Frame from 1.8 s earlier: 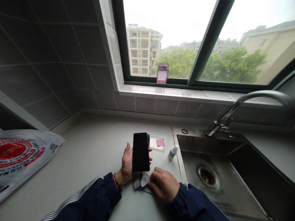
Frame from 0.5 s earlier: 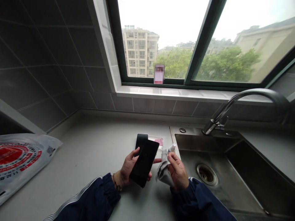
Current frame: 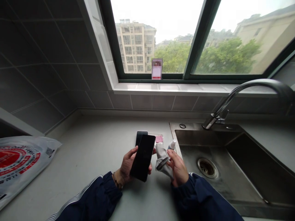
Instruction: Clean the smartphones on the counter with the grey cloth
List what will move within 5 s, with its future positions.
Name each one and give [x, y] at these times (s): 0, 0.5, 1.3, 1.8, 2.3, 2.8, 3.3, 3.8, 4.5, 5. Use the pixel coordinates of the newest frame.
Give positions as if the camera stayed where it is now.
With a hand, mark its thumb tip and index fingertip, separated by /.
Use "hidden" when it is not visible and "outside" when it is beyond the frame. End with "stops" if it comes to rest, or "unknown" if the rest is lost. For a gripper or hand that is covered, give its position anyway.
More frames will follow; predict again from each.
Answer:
white-backed smartphone: [143, 157] [142, 156] [145, 159] [146, 162] [148, 165] [142, 156] [137, 155] [137, 156] [138, 153] [139, 150]
grey cloth: [163, 161] [160, 170] [167, 159] [175, 159] [174, 160] [165, 155] [155, 157] [160, 154] [165, 156] [165, 163]
left hand: [138, 146]/[154, 149] [138, 146]/[153, 147] [141, 150]/[155, 151] [143, 153]/[158, 155] [143, 151]/[159, 164] [136, 146]/[153, 150] [129, 143]/[150, 148] [129, 144]/[149, 149] [134, 144]/[148, 146] [134, 143]/[148, 144]
right hand: [167, 150]/[166, 152] [160, 157]/[161, 152] [177, 152]/[177, 151] [186, 147]/[190, 144] [185, 147]/[188, 145] [177, 151]/[178, 146] [159, 165]/[159, 147] [168, 154]/[162, 149] [167, 156]/[164, 153] [168, 159]/[168, 155]

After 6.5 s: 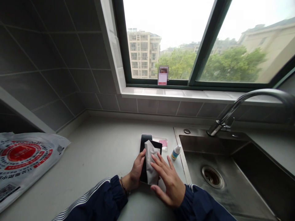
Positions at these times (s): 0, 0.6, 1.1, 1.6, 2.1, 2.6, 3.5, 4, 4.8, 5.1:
white-backed smartphone: [151, 163] [153, 170] [151, 171] [152, 171] [152, 163] [151, 163] [149, 162] [144, 157] [139, 150] [138, 151]
grey cloth: [152, 161] [155, 153] [155, 148] [155, 148] [150, 152] [155, 151] [156, 155] [151, 151] [147, 155] [145, 158]
left hand: [147, 153]/[150, 149] [148, 152]/[159, 153] [145, 150]/[158, 149] [147, 151]/[156, 148] [143, 149]/[154, 150] unknown
right hand: [155, 185]/[151, 163] [150, 172]/[149, 154] [146, 167]/[148, 147] [146, 167]/[149, 147] [143, 179]/[143, 157] [149, 164]/[151, 146] [151, 163]/[154, 146] [146, 174]/[146, 154] [142, 184]/[141, 162] [138, 193]/[137, 167]

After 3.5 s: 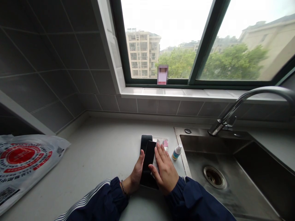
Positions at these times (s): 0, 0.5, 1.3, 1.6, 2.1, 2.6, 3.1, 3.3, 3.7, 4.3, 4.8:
white-backed smartphone: [149, 163] [145, 158] [139, 151] [138, 152] [141, 151] [148, 157] [153, 170] [153, 172] [153, 167] [147, 158] [147, 158]
grey cloth: [157, 156] [152, 152] [147, 156] [145, 159] [141, 160] [147, 156] [157, 149] [156, 149] [155, 160] [152, 152] [143, 156]
left hand: [144, 149]/[158, 147] [136, 146]/[151, 144] [130, 143]/[144, 141] [129, 144]/[146, 144] [129, 145]/[150, 147] [137, 148]/[157, 149] [149, 157]/[160, 152] [150, 159]/[160, 153] [149, 157]/[159, 152] [139, 148]/[153, 146] [137, 145]/[156, 150]
right hand: [151, 165]/[155, 147] [146, 175]/[146, 155] [142, 185]/[141, 164] [139, 195]/[137, 169] [140, 195]/[134, 171] [145, 183]/[140, 163] [152, 169]/[152, 151] [154, 167]/[154, 149] [156, 164]/[158, 146] [148, 173]/[147, 154] [144, 186]/[140, 165]

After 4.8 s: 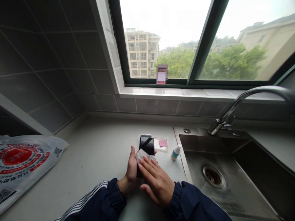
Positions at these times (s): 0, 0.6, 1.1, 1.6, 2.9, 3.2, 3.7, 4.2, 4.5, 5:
white-backed smartphone: [146, 158] [151, 163] [152, 174] [153, 170] [144, 154] [149, 160] [153, 169] [153, 167] [154, 173] [153, 169]
grey cloth: [142, 157] [149, 153] [156, 153] [154, 151] [142, 158] [149, 154] [155, 163] [157, 163] [157, 159] [158, 164]
left hand: [136, 145]/[155, 150] [139, 149]/[158, 152] [146, 154]/[160, 151] [144, 152]/[158, 149] [133, 144]/[150, 145] [139, 148]/[154, 147] [150, 158]/[157, 148] [151, 163]/[158, 146] [155, 168]/[159, 150] [152, 164]/[159, 148]
right hand: [143, 186]/[139, 165] [143, 181]/[143, 158] [152, 166]/[155, 147] [148, 172]/[149, 153] [137, 196]/[137, 166] [140, 187]/[144, 158] [151, 168]/[157, 147] [154, 164]/[160, 145] [156, 165]/[158, 147] [158, 162]/[160, 145]

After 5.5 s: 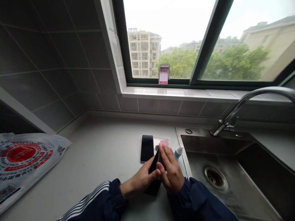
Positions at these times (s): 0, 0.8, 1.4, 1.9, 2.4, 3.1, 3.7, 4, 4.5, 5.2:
white-backed smartphone: [155, 171] [155, 169] [153, 168] [147, 158] [146, 156] [143, 157] [147, 157] stops
grey cloth: [159, 160] [160, 162] [159, 158] [151, 152] [149, 153] [144, 162] [145, 160] [144, 164] [143, 165] [145, 160]
left hand: [160, 171]/[162, 150] [157, 165]/[161, 150] [151, 159]/[158, 150] [139, 148]/[152, 145] [136, 147]/[152, 147] [135, 147]/[147, 143] [135, 149]/[152, 147] [133, 148]/[149, 145] [133, 147]/[149, 145] [138, 149]/[155, 150]
right hand: [160, 163]/[161, 147] [160, 162]/[161, 146] [157, 163]/[158, 147] [147, 177]/[145, 159] [147, 179]/[144, 162] [149, 182]/[141, 173] [147, 181]/[140, 170] [146, 186]/[139, 176] [147, 185]/[138, 175] [148, 181]/[140, 171]

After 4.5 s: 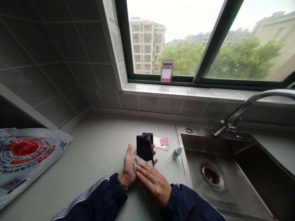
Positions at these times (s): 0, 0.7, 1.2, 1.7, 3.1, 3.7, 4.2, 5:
white-backed smartphone: [145, 153] [146, 154] [151, 160] [150, 159] [157, 156] [159, 153] [149, 156] [147, 160]
grey cloth: [142, 163] [145, 158] [152, 150] [146, 157] [161, 166] [159, 177] [154, 189] [151, 144]
left hand: [133, 145]/[148, 144] [137, 147]/[154, 148] [141, 150]/[157, 150] [139, 149]/[157, 151] [138, 147]/[149, 140] [142, 148]/[151, 142] [140, 147]/[157, 151] [139, 148]/[150, 144]
right hand: [146, 182]/[137, 172] [146, 178]/[139, 168] [142, 178]/[145, 157] [140, 186]/[142, 162] [161, 172]/[161, 159] [162, 165]/[156, 161] [156, 177]/[149, 176] [145, 152]/[147, 138]

